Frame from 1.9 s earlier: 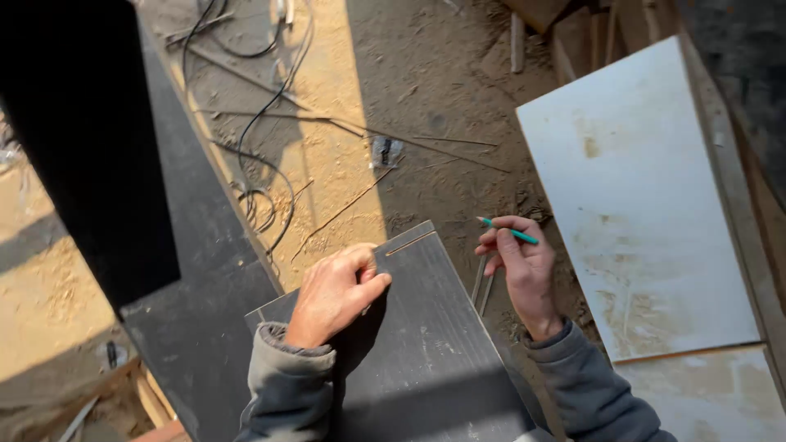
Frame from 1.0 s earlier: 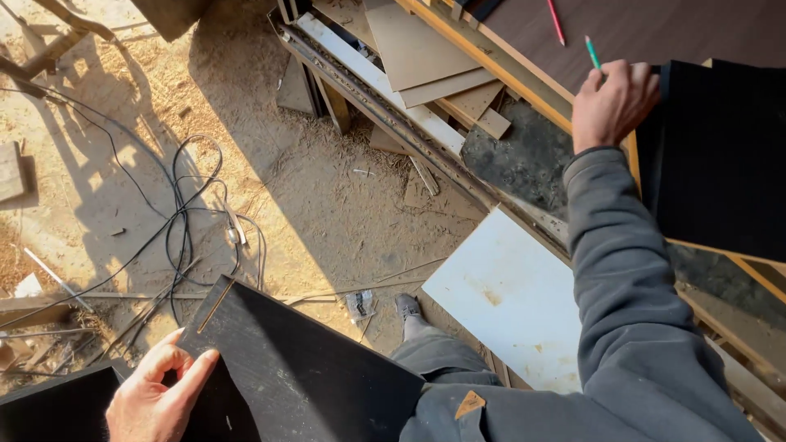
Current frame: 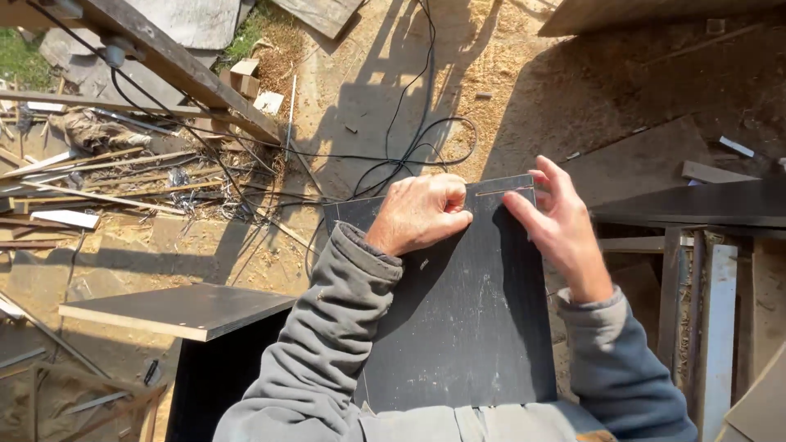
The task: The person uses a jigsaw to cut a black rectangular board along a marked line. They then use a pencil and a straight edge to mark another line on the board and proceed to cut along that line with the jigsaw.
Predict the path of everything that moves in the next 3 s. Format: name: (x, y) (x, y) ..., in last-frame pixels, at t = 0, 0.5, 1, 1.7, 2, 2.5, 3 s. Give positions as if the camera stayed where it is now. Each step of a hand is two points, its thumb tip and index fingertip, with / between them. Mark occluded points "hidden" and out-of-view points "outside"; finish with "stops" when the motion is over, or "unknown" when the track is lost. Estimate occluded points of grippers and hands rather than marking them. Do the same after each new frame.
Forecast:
black rectangular board: (452, 301) (431, 86) outside outside outside outside outside
left hand: (464, 216)/(445, 212) (373, 56)/(355, 42) outside outside outside outside outside
right hand: (509, 195)/(527, 157) outside/(477, 7) outside outside outside outside outside

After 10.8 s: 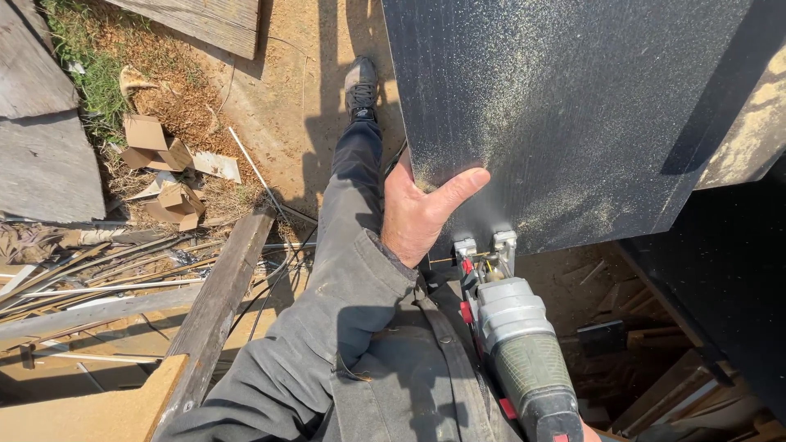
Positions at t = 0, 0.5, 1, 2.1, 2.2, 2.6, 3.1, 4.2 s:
black rectangular board: (559, 98) (564, 95) (559, 91) (546, 70) (547, 69) (539, 72) (537, 95) (550, 102)
black, red and silver jigsaw: hidden hidden (539, 364) (567, 391) (564, 388) (560, 392) (528, 379) hidden
left hand: (481, 178)/(468, 143) (482, 174)/(470, 141) (421, 182)/(434, 179) (465, 232)/(476, 226) (468, 232)/(476, 222) (374, 199)/(401, 209) (452, 232)/(450, 215) (470, 219)/(469, 209)

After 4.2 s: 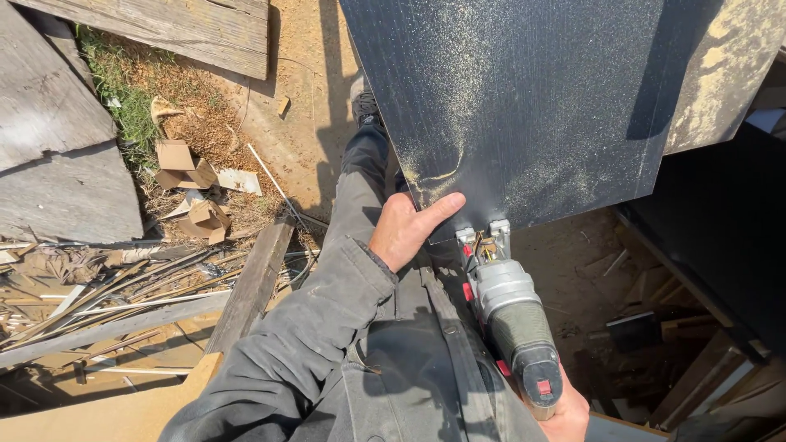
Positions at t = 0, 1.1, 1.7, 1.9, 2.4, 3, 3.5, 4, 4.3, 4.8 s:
black rectangular board: (522, 92) (514, 85) (509, 84) (507, 86) (507, 85) (502, 89) (502, 92) (453, 90) (347, 75) (325, 187)
black, red and silver jigsaw: hidden hidden (506, 309) (503, 308) (506, 313) outside outside outside (713, 405) (640, 219)
left hand: (457, 201)/(459, 195) (450, 202)/(452, 199) (445, 204)/(449, 200) (442, 205)/(444, 199) (446, 203)/(450, 196) (404, 259)/(387, 249) (380, 67)/(367, 79) (329, 72)/(340, 66) (116, 17)/(182, 15) outside/(109, 73)

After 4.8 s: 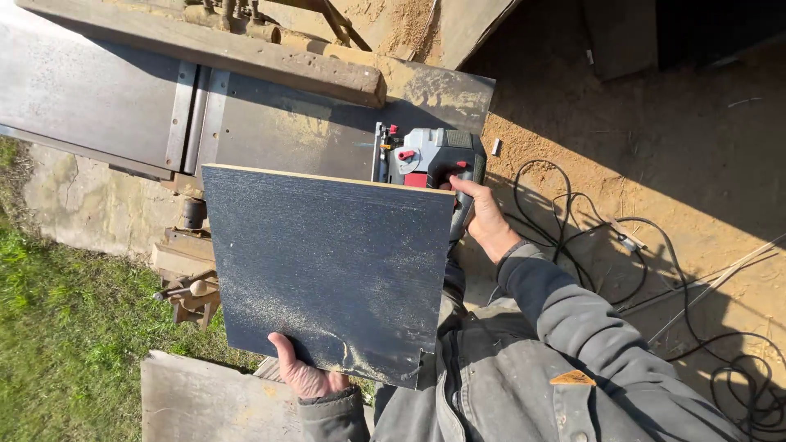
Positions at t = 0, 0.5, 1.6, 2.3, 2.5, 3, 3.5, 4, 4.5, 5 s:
black rectangular board: (329, 273) (567, 180) outside outside outside outside outside outside outside outside
black, red and silver jigsaw: (430, 162) (467, 164) hidden hidden hidden hidden hidden hidden hidden hidden
left hand: (270, 336)/(288, 306) (495, 242)/(502, 219) outside outside outside outside outside outside outside outside
right hand: (461, 178)/(454, 178) (622, 376)/(590, 346) outside outside outside outside outside outside outside outside

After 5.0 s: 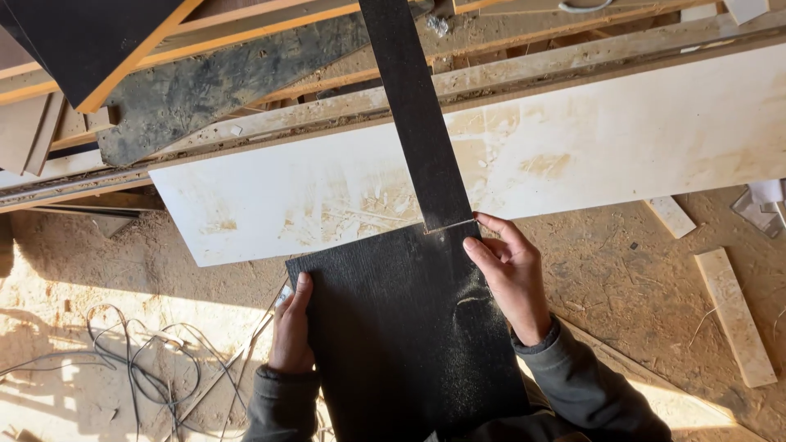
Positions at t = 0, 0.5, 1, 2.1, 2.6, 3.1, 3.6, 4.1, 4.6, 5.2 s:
black rectangular board: (405, 338) (415, 331) (415, 331) (414, 331) (389, 336) (347, 251) (223, 70) outside outside hidden
left hand: (302, 279)/(326, 289) (301, 276)/(324, 288) (298, 275)/(316, 299) (302, 276)/(326, 288) (242, 330)/(275, 334) (119, 304)/(164, 282) (104, 317)/(146, 305) (120, 365)/(154, 350) (47, 387)/(82, 374) outside/(12, 354)

